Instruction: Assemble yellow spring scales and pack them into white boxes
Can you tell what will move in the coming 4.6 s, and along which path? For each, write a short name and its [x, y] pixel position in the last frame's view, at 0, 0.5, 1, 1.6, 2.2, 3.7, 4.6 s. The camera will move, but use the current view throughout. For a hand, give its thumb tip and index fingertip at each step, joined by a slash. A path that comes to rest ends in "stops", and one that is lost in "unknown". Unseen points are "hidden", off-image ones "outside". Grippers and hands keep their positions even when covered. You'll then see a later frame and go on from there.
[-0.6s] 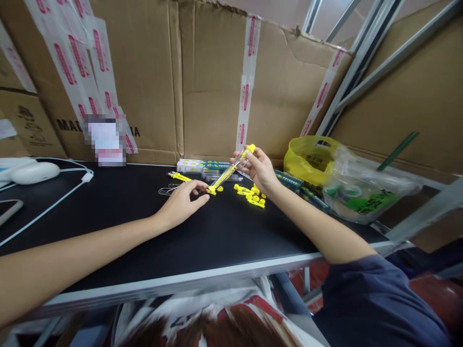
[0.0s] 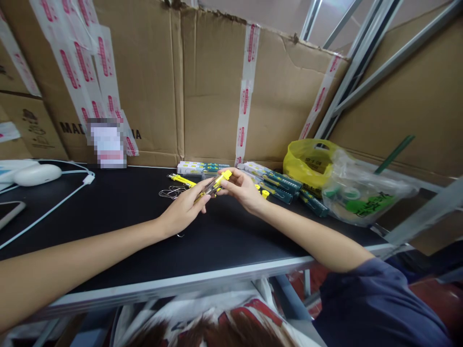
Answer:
yellow and clear spring scale: [214, 185] [204, 181] [204, 184] [191, 172] [197, 182] [187, 195] [207, 199]
long white and green box: hidden [254, 170] [258, 169] [240, 180] [232, 189] [256, 194] [258, 197]
left hand: [210, 196]/[214, 181] [200, 188]/[206, 177] [203, 189]/[208, 179] [200, 181]/[197, 175] [209, 193]/[207, 181] [196, 197]/[203, 186] [210, 205]/[211, 188]
right hand: [220, 184]/[219, 175] [254, 174]/[260, 169] [256, 172]/[258, 165] [233, 187]/[229, 175] [230, 197]/[219, 181] [219, 202]/[222, 191] [216, 208]/[213, 197]

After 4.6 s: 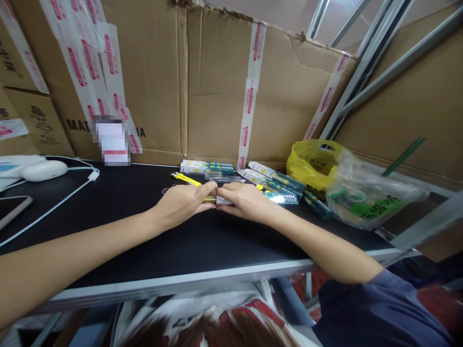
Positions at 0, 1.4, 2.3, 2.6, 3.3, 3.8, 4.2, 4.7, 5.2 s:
long white and green box: [260, 198] [259, 196] [256, 202] [254, 204] [250, 195] [249, 204] [230, 193] [222, 188] [225, 192]
left hand: [213, 205]/[213, 187] [213, 196]/[210, 192] [214, 200]/[213, 194] [212, 202]/[210, 195] [211, 194]/[209, 191] [212, 202]/[213, 206] [199, 182]/[201, 182] [195, 168]/[196, 168] [202, 177]/[197, 166]
right hand: [218, 207]/[216, 196] [222, 204]/[217, 189] [219, 208]/[219, 194] [216, 212]/[218, 197] [220, 200]/[225, 188] [213, 213]/[216, 198] [223, 203]/[220, 181] [220, 199]/[221, 185] [215, 193]/[218, 181]

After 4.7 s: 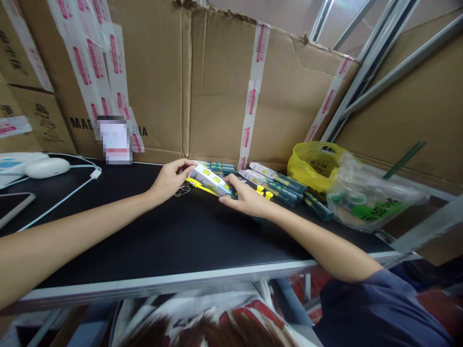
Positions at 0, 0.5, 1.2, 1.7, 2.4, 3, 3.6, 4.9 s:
long white and green box: [223, 188] [226, 192] [219, 203] [221, 206] [224, 205] [232, 195] stops
left hand: [197, 168]/[198, 168] [203, 177]/[199, 166] [207, 179]/[198, 168] [212, 181]/[204, 171] [204, 172]/[196, 174] [200, 170]/[201, 170] stops
right hand: [221, 199]/[222, 185] [217, 193]/[219, 181] [210, 187]/[208, 171] [212, 184]/[206, 169] [206, 187]/[204, 171] [215, 192]/[205, 172] stops

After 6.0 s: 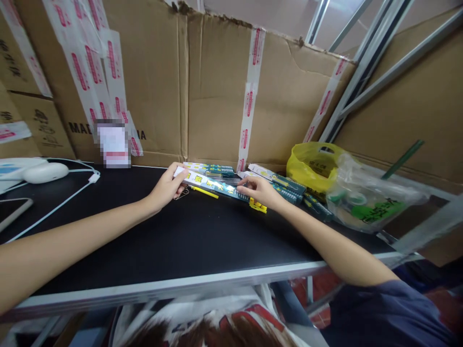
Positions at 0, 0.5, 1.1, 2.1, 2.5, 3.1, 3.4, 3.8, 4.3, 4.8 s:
long white and green box: [213, 185] [209, 177] [207, 160] stops
yellow scale rod: [200, 190] [200, 190] [200, 190] [200, 190] [200, 190] [210, 189] [207, 198] stops
left hand: [189, 171]/[187, 171] [184, 169]/[183, 169] [180, 157]/[172, 158] [188, 155]/[178, 152] [198, 191]/[203, 190] [204, 191]/[208, 189] [203, 200]/[207, 198] stops
right hand: [237, 189]/[240, 189] [240, 187]/[243, 183] [232, 170]/[235, 165] [227, 166]/[230, 158] [224, 175]/[226, 171] [242, 186]/[240, 187] [245, 187]/[242, 188] [252, 198]/[252, 197] [246, 198]/[244, 199] [249, 201]/[244, 198]

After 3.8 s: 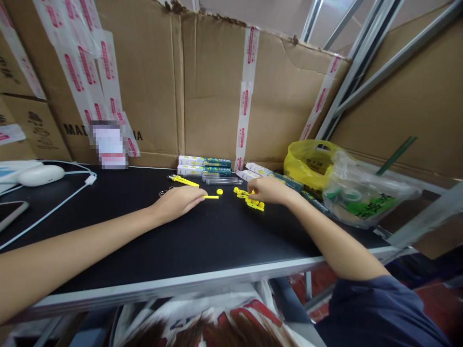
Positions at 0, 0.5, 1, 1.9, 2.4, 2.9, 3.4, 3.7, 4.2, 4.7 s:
small yellow end cap: hidden hidden [244, 198] [225, 202] [222, 203] [218, 206] [222, 199] [224, 198] [217, 204] [211, 204]
left hand: [202, 199]/[205, 198] [203, 200]/[204, 200] [204, 200]/[205, 200] [207, 206]/[208, 204] [207, 205]/[208, 203] [206, 210]/[210, 199] [205, 202]/[205, 202] [204, 202]/[204, 200] [207, 206]/[207, 203] [209, 212]/[209, 197]
right hand: [250, 196]/[250, 196] [244, 197]/[242, 198] [247, 199]/[243, 197] [223, 209]/[221, 203] [222, 211]/[221, 201] [219, 214]/[221, 205] [223, 204]/[223, 199] [224, 199]/[226, 201] [217, 206]/[218, 209] [218, 208]/[221, 212]

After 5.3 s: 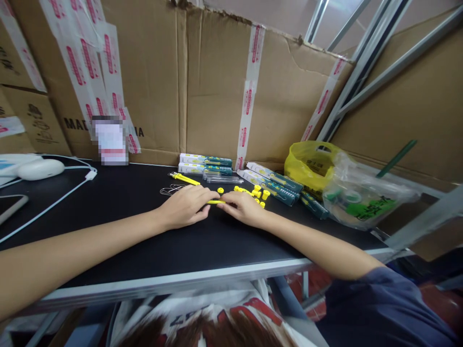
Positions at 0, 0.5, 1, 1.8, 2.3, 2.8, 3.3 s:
yellow scale rod: [210, 201] [195, 188] [183, 175] [182, 174] [185, 180] [198, 203] [199, 195]
small metal hook: hidden hidden hidden hidden [193, 192] [202, 193] [214, 195]
left hand: [207, 206]/[217, 199] [203, 188]/[204, 188] [190, 174]/[189, 173] [190, 173]/[190, 171] [193, 180]/[192, 180] [206, 203]/[205, 205] [205, 196]/[203, 199]
right hand: [219, 206]/[222, 211] [221, 206]/[218, 201] [195, 195]/[194, 193] [187, 187]/[186, 185] [197, 193]/[199, 192] [213, 205]/[213, 203] [209, 199]/[211, 194]

